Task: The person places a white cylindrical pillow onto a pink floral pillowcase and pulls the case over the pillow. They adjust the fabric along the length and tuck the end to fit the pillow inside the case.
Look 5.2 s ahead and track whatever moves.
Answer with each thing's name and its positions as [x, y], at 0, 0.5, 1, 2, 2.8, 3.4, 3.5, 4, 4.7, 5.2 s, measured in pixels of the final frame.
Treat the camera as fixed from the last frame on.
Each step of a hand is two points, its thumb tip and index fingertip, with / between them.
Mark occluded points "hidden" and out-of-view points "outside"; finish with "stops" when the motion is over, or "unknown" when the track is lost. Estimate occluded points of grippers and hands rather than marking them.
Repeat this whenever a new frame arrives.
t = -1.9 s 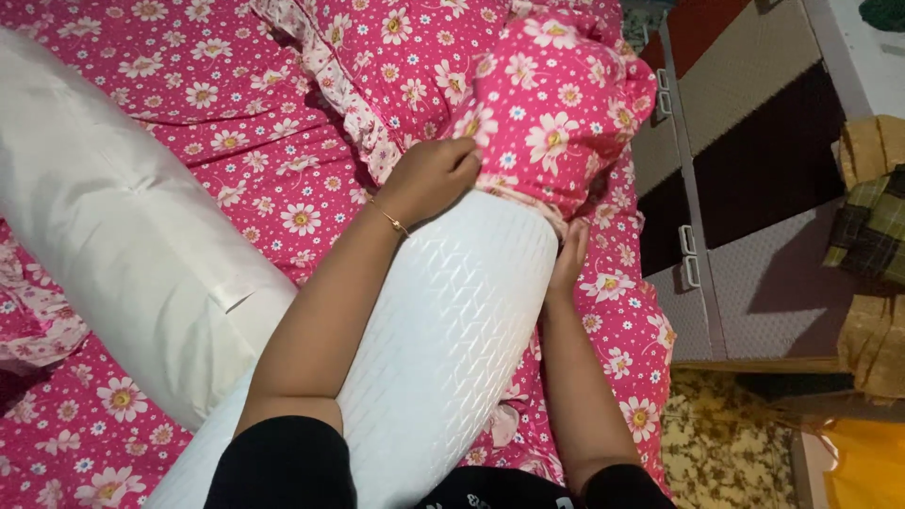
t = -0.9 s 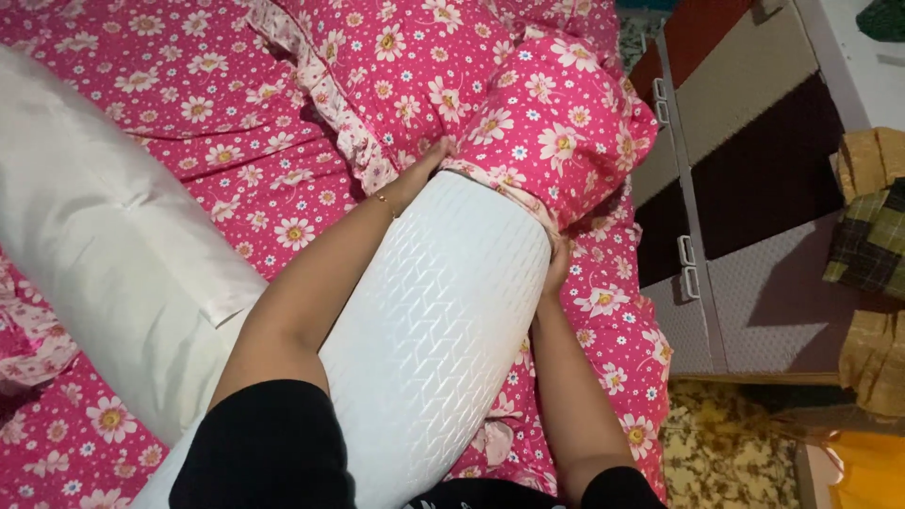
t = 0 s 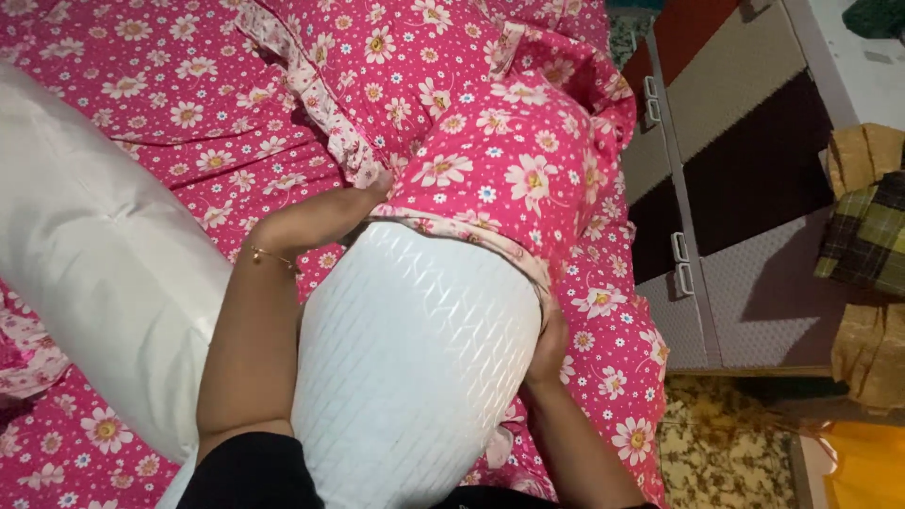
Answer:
white textured bolster pillow: [413, 351] [403, 360] [401, 361] [417, 363] [412, 367] [383, 371] [385, 366] [416, 331] [401, 352] [396, 362]
pink floral bolster pillowcase: [512, 156] [527, 159] [527, 162] [540, 165] [531, 163] [527, 163] [530, 158] [554, 105] [536, 147] [532, 158]
left hand: [382, 176]/[382, 210] [423, 227]/[432, 216] [422, 205]/[410, 228] [466, 177]/[464, 188] [428, 185]/[435, 178] [409, 289]/[385, 224] [433, 286]/[401, 219] [474, 187]/[447, 148] [409, 217]/[398, 211] [398, 243]/[401, 225]
right hand: [540, 305]/[516, 286] [541, 282]/[542, 284] [551, 256]/[552, 248] [569, 236]/[563, 242] [553, 257]/[564, 254] [513, 291]/[532, 270] [530, 284]/[529, 274] [567, 202]/[569, 190] [532, 266]/[532, 274] [525, 285]/[530, 275]

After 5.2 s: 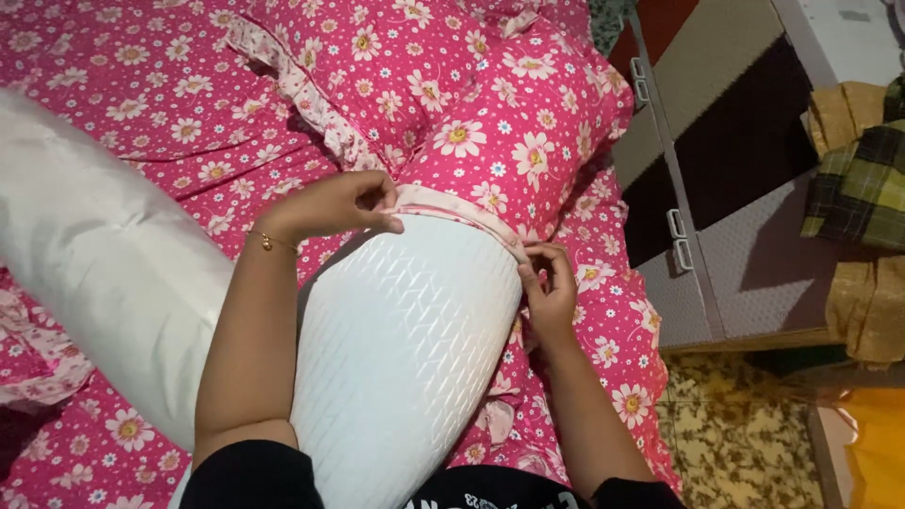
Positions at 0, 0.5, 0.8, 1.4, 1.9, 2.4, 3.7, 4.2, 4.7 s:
white textured bolster pillow: [399, 346] [404, 351] [405, 356] [400, 361] [402, 347] [414, 327] [423, 345] [420, 342] [406, 342]
left hand: [391, 232]/[393, 214] [434, 222]/[425, 215] [420, 232]/[415, 230] [410, 244]/[400, 244] [432, 186]/[431, 171] [471, 151]/[465, 148] [437, 143]/[438, 159] [451, 161]/[452, 144] [465, 208]/[432, 155]
right hand: [519, 263]/[524, 254] [533, 256]/[528, 259] [528, 258]/[523, 261] [523, 277]/[513, 287] [548, 222]/[558, 212] [559, 201]/[562, 195] [554, 218]/[556, 215] [553, 236]/[549, 224] [553, 239]/[532, 235]

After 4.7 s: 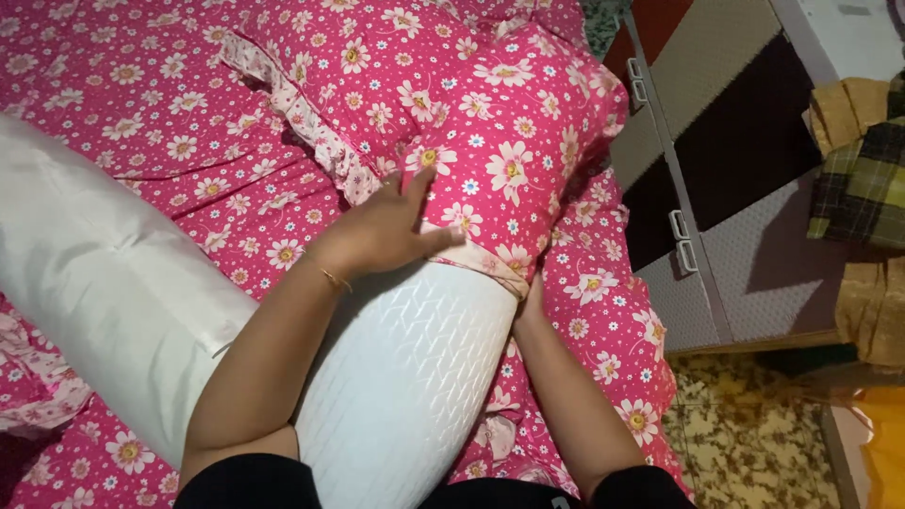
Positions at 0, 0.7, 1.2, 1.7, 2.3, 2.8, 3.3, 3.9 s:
white textured bolster pillow: [407, 361] [405, 327] [388, 335] [406, 347] [418, 352] [421, 355] [426, 365] [426, 370]
pink floral bolster pillowcase: [506, 150] [597, 83] [536, 99] [542, 110] [556, 136] [544, 150] [539, 137] [528, 153]
left hand: [465, 229]/[431, 174] [424, 176]/[439, 173] [392, 191]/[407, 159] [501, 192]/[496, 190] [488, 204]/[492, 194] [466, 203]/[469, 205] [459, 219]/[448, 231] [468, 236]/[448, 249]
right hand: [555, 253]/[535, 248] [649, 262]/[644, 169] [504, 218]/[523, 171] [536, 232]/[535, 215] [542, 266]/[533, 244] [529, 280]/[517, 259] [533, 274]/[516, 268] [541, 279]/[535, 277]

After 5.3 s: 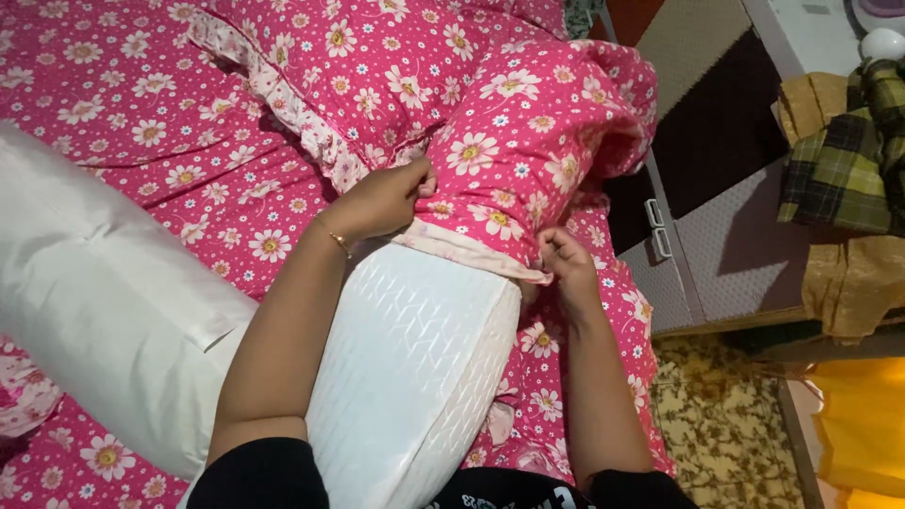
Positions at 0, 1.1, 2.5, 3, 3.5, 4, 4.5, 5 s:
pink floral bolster pillowcase: [518, 148] [519, 139] [515, 140] [508, 147] [503, 150] [494, 169] stops
left hand: [413, 199]/[428, 194] [443, 154]/[443, 155] [448, 168]/[440, 180] [439, 158]/[437, 176] [416, 166]/[414, 193] [398, 168]/[395, 207] [397, 189]/[391, 221] [402, 184]/[400, 190]
right hand: [539, 244]/[538, 248] [547, 198]/[552, 190] [536, 206]/[523, 201] [553, 208]/[552, 205] [536, 244]/[535, 237] [527, 263]/[524, 252] [520, 273]/[517, 261] [543, 242]/[543, 224]

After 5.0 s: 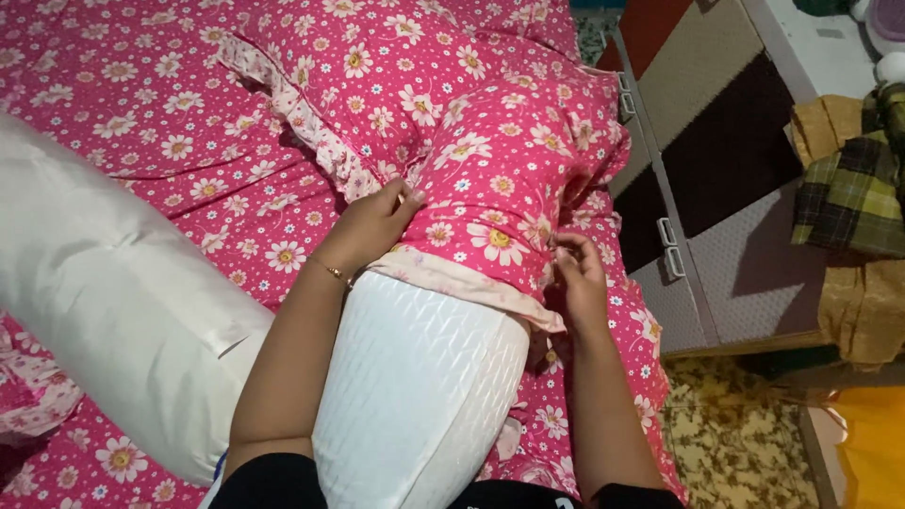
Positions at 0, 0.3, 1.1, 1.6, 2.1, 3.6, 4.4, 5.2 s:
white textured bolster pillow: [424, 356] [422, 355] [407, 363] [396, 361] [416, 353] [433, 359] stops
pink floral bolster pillowcase: [502, 187] [504, 185] [493, 170] [504, 156] [512, 168] [528, 191] [522, 185] [520, 187]
left hand: [417, 202]/[415, 207] [416, 194]/[429, 180] [405, 167]/[407, 171] [482, 177]/[474, 168] [462, 166]/[459, 140] [463, 196]/[454, 226] [474, 194]/[472, 184] [466, 192]/[461, 210]
right hand: [555, 260]/[555, 242] [557, 266]/[558, 240] [527, 254]/[524, 218] [515, 257]/[517, 243] [524, 206]/[530, 197] [521, 271]/[501, 278] [546, 214]/[551, 220] [534, 245]/[530, 254]

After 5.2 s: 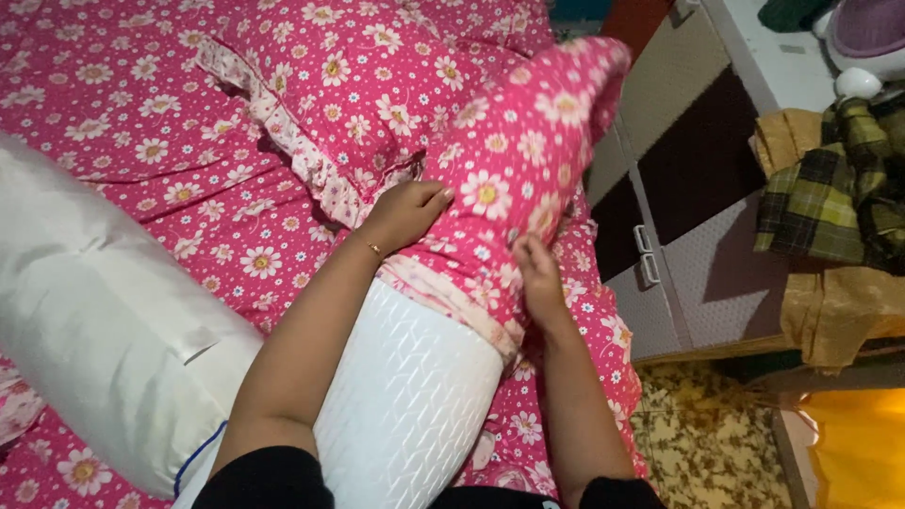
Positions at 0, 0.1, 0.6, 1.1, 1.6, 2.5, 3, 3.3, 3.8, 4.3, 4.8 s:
white textured bolster pillow: [416, 361] [413, 359] [418, 349] [426, 337] [427, 343] [427, 349] [429, 346] [428, 344] [420, 351] [399, 364] [393, 360]
pink floral bolster pillowcase: [498, 191] [498, 194] [492, 185] [496, 180] [498, 183] [504, 191] [504, 197] [485, 195] [480, 212] [481, 200] [503, 166]
left hand: [444, 197]/[441, 214] [444, 198]/[439, 216] [432, 202]/[433, 193] [439, 186]/[441, 182] [439, 171]/[438, 170] [439, 174]/[443, 176] [437, 171]/[435, 195] [440, 184]/[432, 219] [413, 183]/[420, 203] [411, 168]/[439, 186] [513, 182]/[483, 158]
right hand: [513, 248]/[509, 257] [512, 258]/[505, 267] [526, 227]/[536, 214] [529, 212]/[541, 201] [552, 211]/[549, 217] [549, 241]/[545, 243] [536, 262]/[532, 265] [542, 240]/[538, 242] [527, 266]/[529, 253] [493, 260]/[524, 220] [543, 265]/[539, 226]

